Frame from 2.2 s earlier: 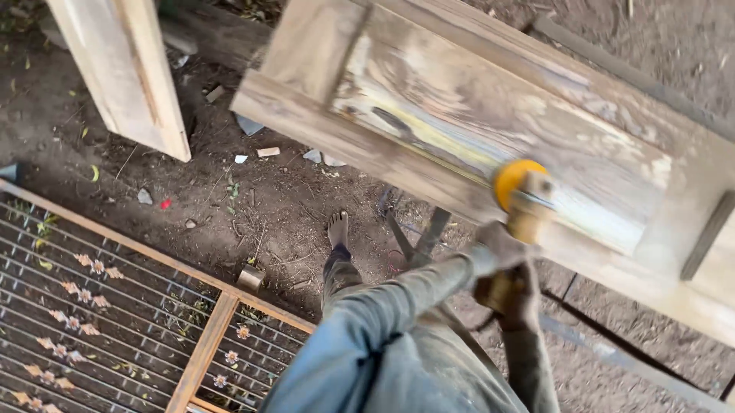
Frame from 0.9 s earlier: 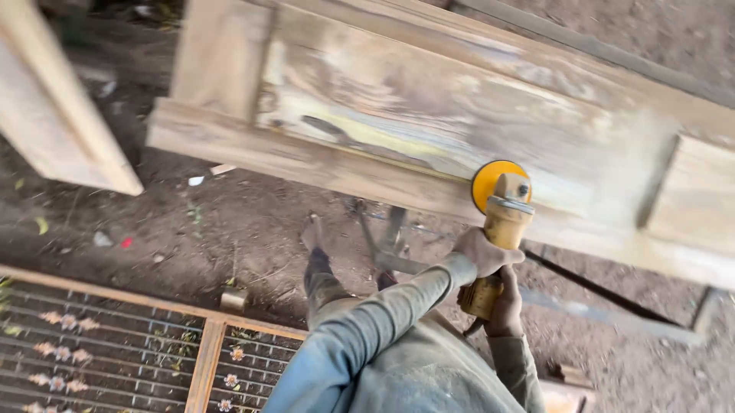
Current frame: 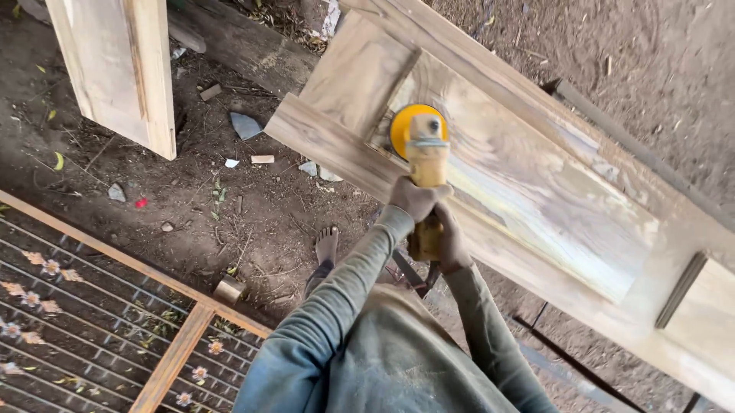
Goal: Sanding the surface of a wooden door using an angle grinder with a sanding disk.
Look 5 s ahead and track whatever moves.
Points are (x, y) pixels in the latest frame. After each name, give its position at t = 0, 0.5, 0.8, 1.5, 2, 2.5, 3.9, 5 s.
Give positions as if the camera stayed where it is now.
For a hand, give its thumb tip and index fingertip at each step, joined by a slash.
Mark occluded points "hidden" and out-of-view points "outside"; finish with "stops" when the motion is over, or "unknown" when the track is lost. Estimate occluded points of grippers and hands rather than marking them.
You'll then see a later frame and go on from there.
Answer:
yellow angle grinder with sanding disk: (428, 166) (438, 181) (516, 220) (560, 231) (424, 171) (542, 235) (480, 203) (467, 200)
left hand: (446, 189)/(442, 188) (459, 207)/(455, 203) (535, 249)/(526, 243) (581, 258)/(559, 252) (444, 194)/(442, 192) (562, 266)/(545, 260) (496, 229)/(491, 227) (475, 220)/(466, 218)
right hand: (444, 204)/(427, 202) (455, 220)/(438, 216) (521, 263)/(499, 262) (553, 281)/(544, 275) (444, 213)/(428, 208) (545, 280)/(519, 299) (490, 251)/(467, 257) (480, 237)/(465, 230)

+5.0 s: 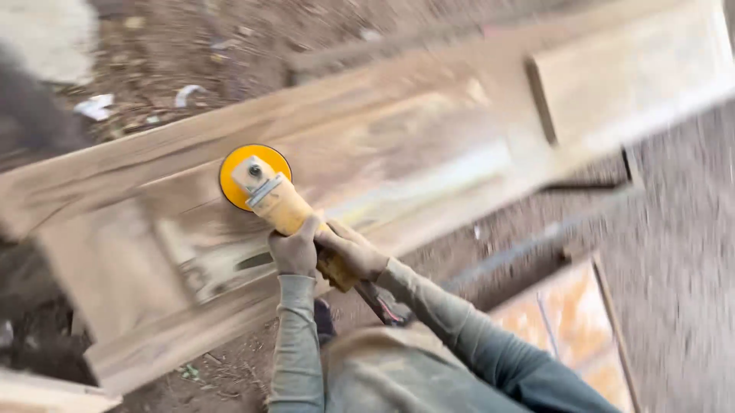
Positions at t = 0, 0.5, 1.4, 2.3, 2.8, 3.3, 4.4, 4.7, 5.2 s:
yellow angle grinder with sanding disk: (287, 211) (506, 129) (551, 162) (275, 275) (386, 261) (528, 219) (593, 58) (596, 85) (570, 53)
left hand: (312, 215)/(309, 214) (525, 144)/(501, 147) (588, 184)/(558, 183) (307, 268)/(298, 266) (406, 264)/(392, 261) (550, 233)/(537, 232) (618, 71)/(593, 82) (636, 89)/(606, 78) (599, 62)/(573, 73)
right hand: (323, 233)/(314, 231) (534, 158)/(507, 168) (569, 197)/(540, 196) (319, 296)/(313, 287) (428, 291)/(415, 283) (554, 252)/(530, 244) (611, 88)/(585, 99) (608, 114)/(585, 124) (585, 81)/(564, 88)

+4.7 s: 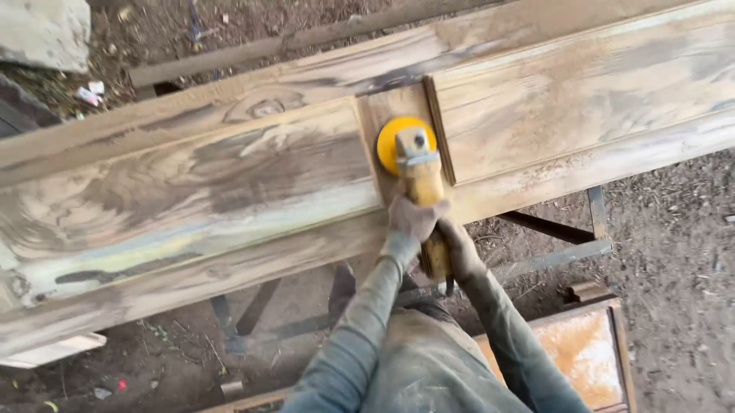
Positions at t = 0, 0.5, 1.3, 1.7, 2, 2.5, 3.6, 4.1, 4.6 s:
yellow angle grinder with sanding disk: (424, 181) (394, 142) (417, 172) (405, 155) (415, 207) (428, 257) (424, 224) (443, 283) (417, 176)
left hand: (448, 198)/(431, 176) (420, 157)/(410, 161) (440, 192)/(433, 191) (433, 170)/(423, 175) (440, 221)/(434, 217) (456, 277)/(451, 272) (449, 242)/(440, 241) (469, 299)/(458, 285) (443, 190)/(436, 188)
right hand: (443, 213)/(426, 219) (415, 174)/(400, 177) (439, 203)/(425, 215) (432, 183)/(419, 196) (442, 234)/(426, 234) (458, 286)/(441, 276) (450, 257)/(433, 262) (466, 313)/(448, 299) (443, 204)/(426, 222)

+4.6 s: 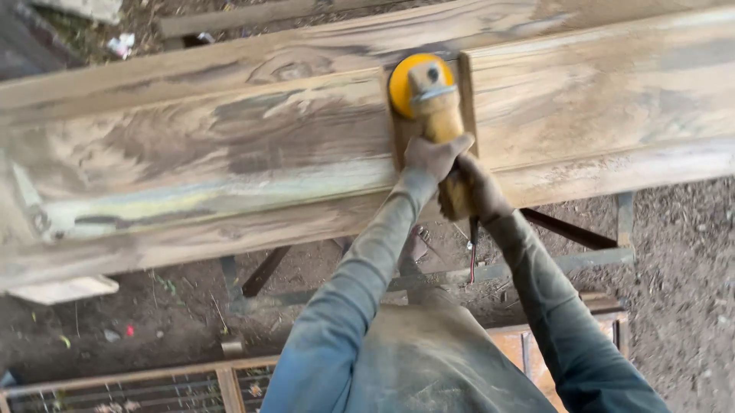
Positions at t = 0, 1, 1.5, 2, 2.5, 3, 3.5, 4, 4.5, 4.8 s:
yellow angle grinder with sanding disk: (442, 120) (449, 213) (443, 196) (449, 147) (433, 248) (425, 224) (400, 141) (406, 252) (410, 91) (396, 149)
left hand: (467, 139)/(458, 138) (477, 230)/(471, 223) (472, 218)/(465, 209) (478, 162)/(470, 159) (463, 262)/(458, 256) (444, 249)/(435, 239) (420, 166)/(400, 166) (424, 278)/(418, 269) (431, 111)/(421, 117) (419, 170)/(410, 159)
right hand: (463, 154)/(441, 173) (474, 243)/(457, 239) (470, 230)/(458, 245) (480, 178)/(469, 201) (462, 278)/(445, 259) (441, 261)/(422, 254) (413, 180)/(391, 182) (414, 290)/(400, 278) (428, 130)/(408, 141) (414, 191)/(401, 197)

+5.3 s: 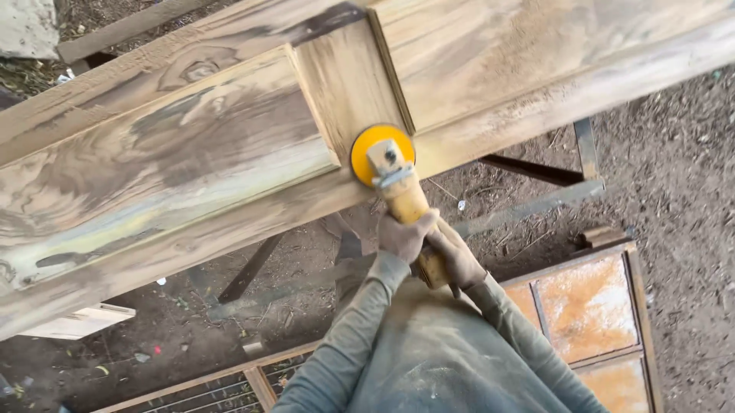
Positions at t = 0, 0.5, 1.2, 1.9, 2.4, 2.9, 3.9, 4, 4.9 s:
yellow angle grinder with sanding disk: (405, 198) (418, 216) (318, 242) (392, 182) (419, 171) (317, 209) (127, 311) (187, 302) (445, 157)
left hand: (432, 211)/(420, 203) (447, 227)/(437, 223) (343, 251)/(336, 238) (420, 195)/(406, 191) (449, 181)/(435, 180) (342, 212)/(342, 212) (166, 307)/(153, 300) (221, 309)/(220, 295) (478, 179)/(467, 174)
right hand: (431, 228)/(419, 213) (446, 247)/(431, 234) (337, 271)/(328, 274) (424, 209)/(406, 222) (459, 189)/(441, 194) (357, 220)/(349, 230) (128, 342)/(148, 316) (203, 334)/(211, 314) (476, 192)/(458, 196)

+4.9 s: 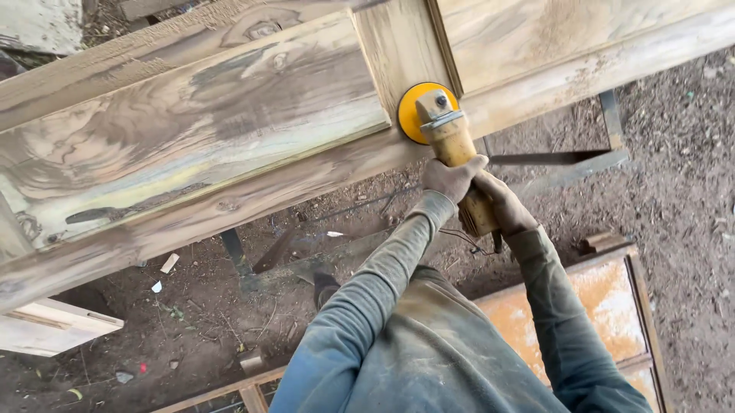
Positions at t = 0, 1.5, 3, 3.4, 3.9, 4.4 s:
yellow angle grinder with sanding disk: (452, 142) (395, 166) (408, 215) (514, 234) (468, 173) (241, 184)
left hand: (483, 162)/(472, 161) (413, 195)/(406, 176) (418, 233)/(412, 228) (491, 306)/(479, 251) (463, 268)/(445, 205) (261, 200)/(280, 205)
right hand: (481, 174)/(464, 181) (411, 205)/(398, 196) (411, 255)/(406, 241) (488, 279)/(480, 251) (474, 211)/(453, 190) (257, 241)/(257, 206)

